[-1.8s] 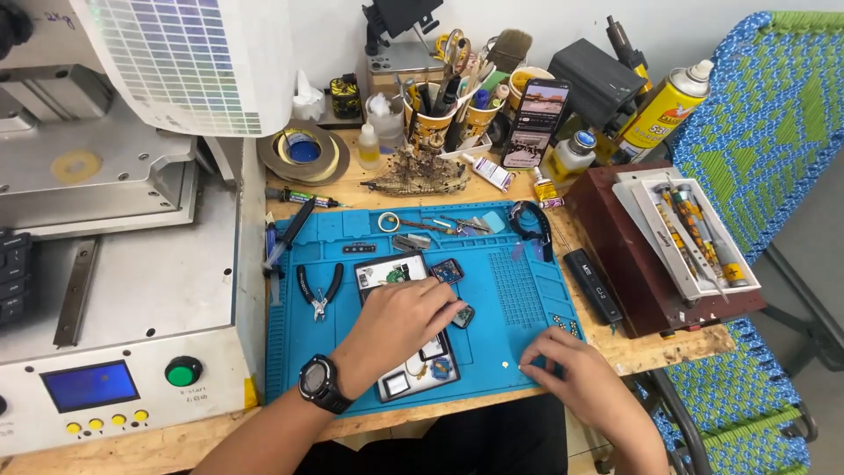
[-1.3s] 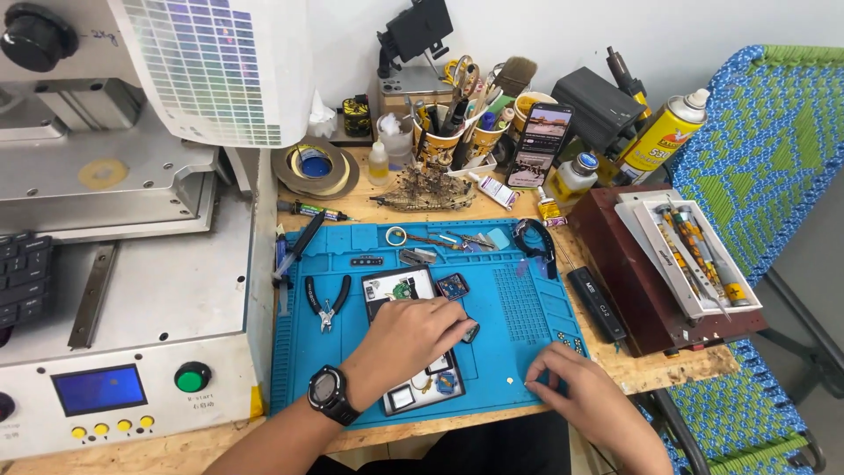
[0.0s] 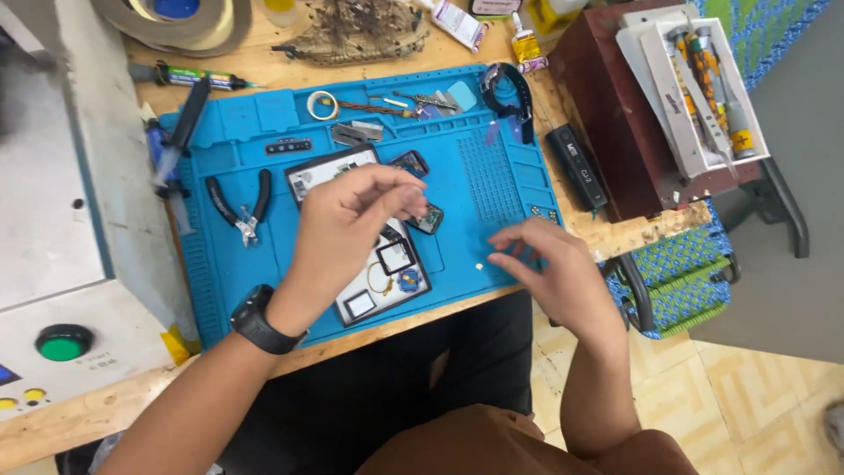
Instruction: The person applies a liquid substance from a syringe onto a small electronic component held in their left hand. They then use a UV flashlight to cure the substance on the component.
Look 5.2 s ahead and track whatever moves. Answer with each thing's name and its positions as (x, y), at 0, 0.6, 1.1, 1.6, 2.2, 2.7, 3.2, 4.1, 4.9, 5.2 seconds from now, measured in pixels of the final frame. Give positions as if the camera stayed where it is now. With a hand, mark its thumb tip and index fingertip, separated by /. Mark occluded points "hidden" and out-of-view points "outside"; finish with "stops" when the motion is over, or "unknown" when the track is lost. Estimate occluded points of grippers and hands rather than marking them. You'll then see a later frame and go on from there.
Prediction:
black syringe with white label: (183, 129) (183, 129) (183, 129) (183, 129) (183, 129) (173, 148) outside (552, 95) (529, 135) (545, 139)
tiny gold electronic component: hidden hidden hidden hidden hidden hidden hidden (417, 212) (395, 225) (398, 230)
tiny white square component: (479, 267) (459, 214) (442, 166) stops
left hand: (414, 187)/(421, 185) (383, 153)/(386, 145) (392, 170)/(393, 155) (429, 224)/(437, 209) (427, 246)/(436, 241) (425, 254)/(435, 250) (411, 223)/(420, 196) (411, 221)/(414, 205) (392, 233)/(395, 212) (395, 238)/(394, 220)
right hand: (494, 259)/(491, 246) (491, 272)/(493, 265) (452, 160)/(447, 160) outside (267, 140)/(207, 112) (156, 124)/(155, 127) outside (594, 103)/(554, 110) (488, 176)/(600, 37) (481, 191)/(637, 43)

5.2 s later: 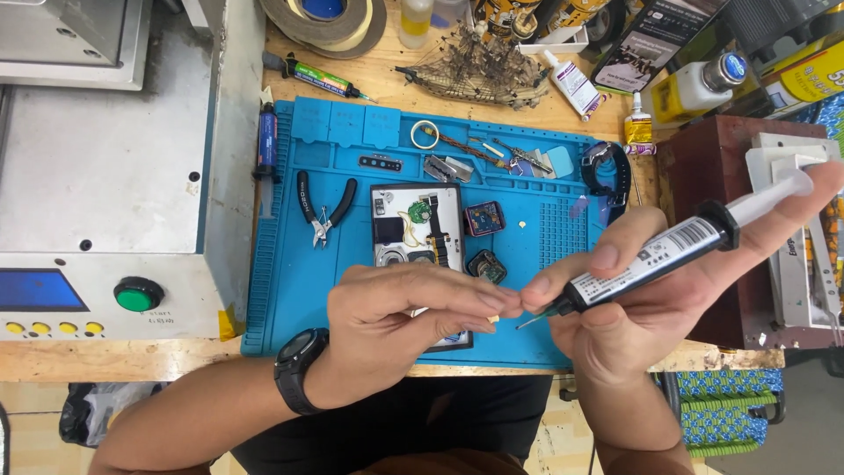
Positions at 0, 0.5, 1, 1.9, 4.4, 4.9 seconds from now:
black syringe with white label: (655, 256) (663, 279) (664, 278) (701, 260) (324, 191) (425, 96)
left hand: (486, 323)/(494, 309) (496, 341)/(492, 317) (495, 343)/(495, 319) (503, 335)/(500, 312) unknown
right hand: (582, 298)/(802, 204) (626, 315)/(800, 242) (627, 324)/(796, 240) (690, 304)/(804, 228) (352, 230)/(353, 127) (466, 146)/(478, 30)

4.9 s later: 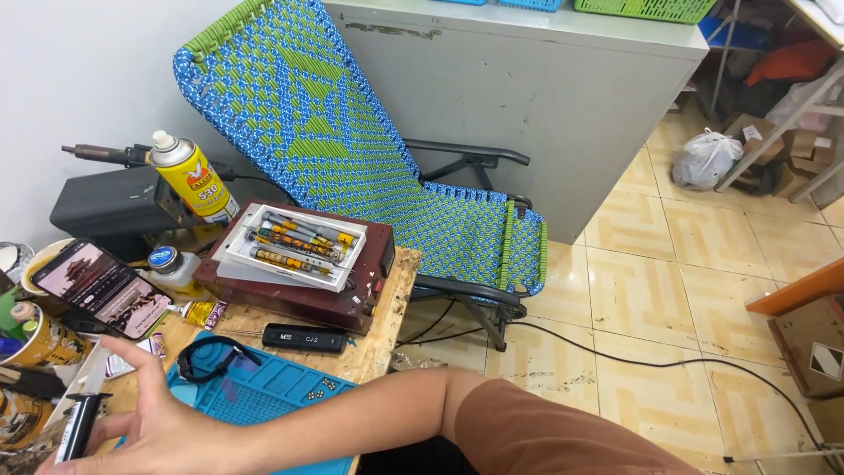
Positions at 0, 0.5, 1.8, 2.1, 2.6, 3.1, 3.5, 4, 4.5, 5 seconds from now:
black syringe with white label: (80, 422) (166, 371) (286, 411) (220, 462) (296, 408) (316, 401) (320, 399) (317, 402) (312, 407) (300, 406)
right hand: (89, 457)/(100, 339) (161, 410)/(191, 282) (278, 445)/(312, 338) (261, 409)/outside (290, 442)/(319, 340) (314, 407)/(325, 335) (323, 406)/(329, 337) (328, 402)/(316, 347) (321, 412)/(316, 348) (304, 414)/(300, 343)

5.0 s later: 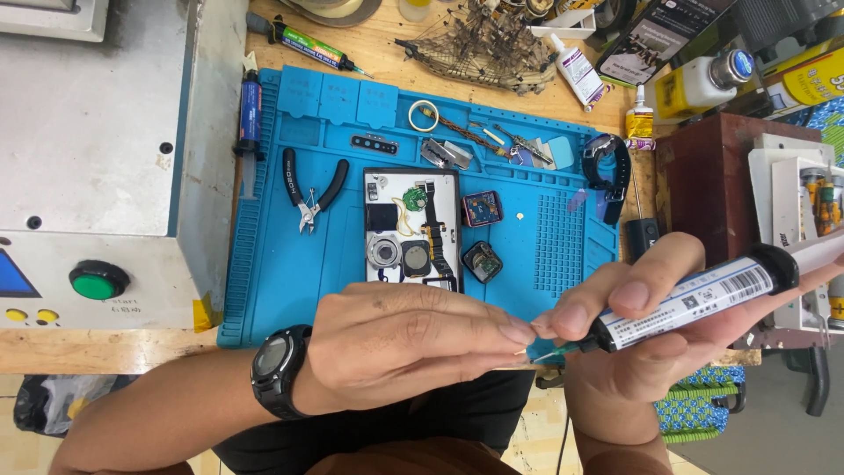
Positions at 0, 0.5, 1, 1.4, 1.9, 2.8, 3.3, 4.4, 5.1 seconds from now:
right hand: (732, 323)/(813, 257) (703, 328)/(827, 263) (736, 324)/(830, 279) (742, 324)/(835, 273) (730, 320)/(830, 275) (725, 319)/(832, 269) (706, 322)/(833, 272) (716, 331)/(799, 280) (725, 317)/(686, 295)

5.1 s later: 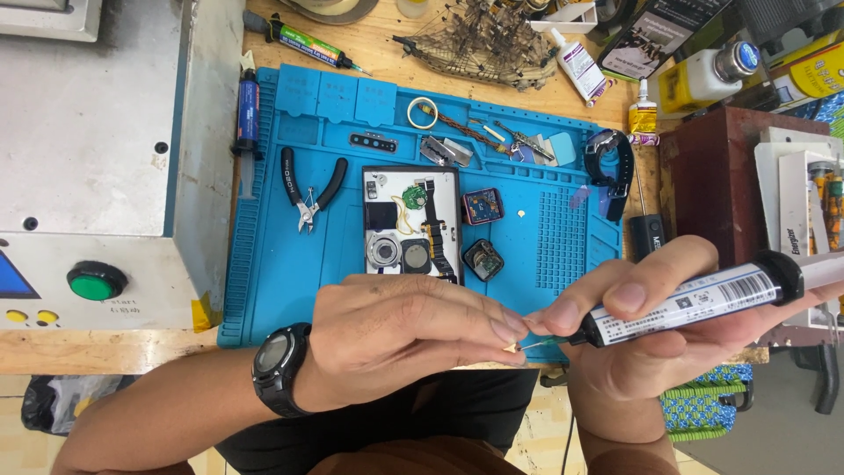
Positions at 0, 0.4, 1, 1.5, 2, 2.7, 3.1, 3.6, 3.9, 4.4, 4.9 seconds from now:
black syringe with white label: (698, 302) (695, 301) (692, 298) (692, 292) (689, 292) (691, 291) (691, 288) (691, 288) (687, 287) (685, 287) (680, 283)
right hand: (727, 315)/(687, 293) (726, 322)/(743, 262) (722, 316)/(750, 251) (682, 320)/(831, 255) (670, 322)/(831, 253) (667, 322)/(828, 263) (669, 317)/(831, 260) (666, 312)/(832, 252) (664, 316)/(826, 257) (664, 318)/(827, 249) (662, 312)/(825, 237)

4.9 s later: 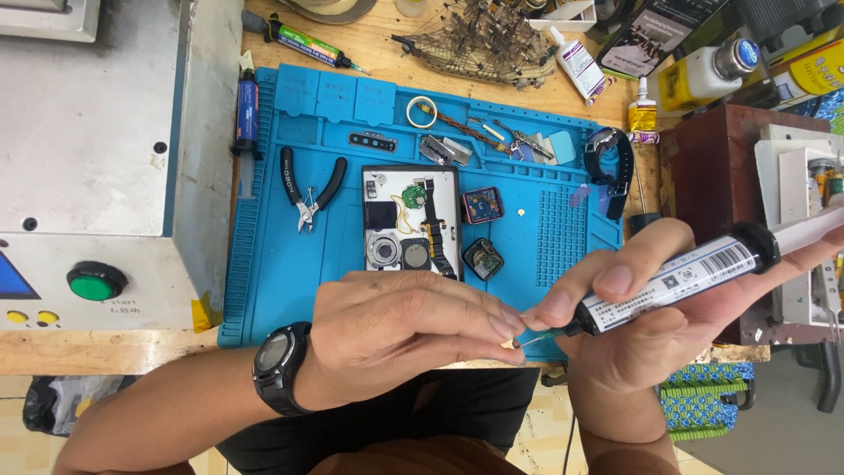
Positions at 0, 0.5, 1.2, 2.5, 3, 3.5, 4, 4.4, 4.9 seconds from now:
black syringe with white label: (681, 281) (683, 276) (677, 274) (668, 271) (686, 233) (686, 289) stops
left hand: (509, 372)/(508, 336) (503, 360)/(510, 329) (501, 358)/(511, 331) (509, 365)/(505, 332) (513, 347)/(502, 320) (500, 361)/(495, 332) (490, 351)/(492, 333) stops
right hand: (662, 310)/(826, 235) (666, 311)/(832, 234) (658, 309)/(831, 221) (661, 298)/(817, 220) (692, 265)/(820, 168) (676, 324)/(839, 263) (745, 326)/(764, 277) (770, 319)/(625, 288) (799, 319)/(606, 293)

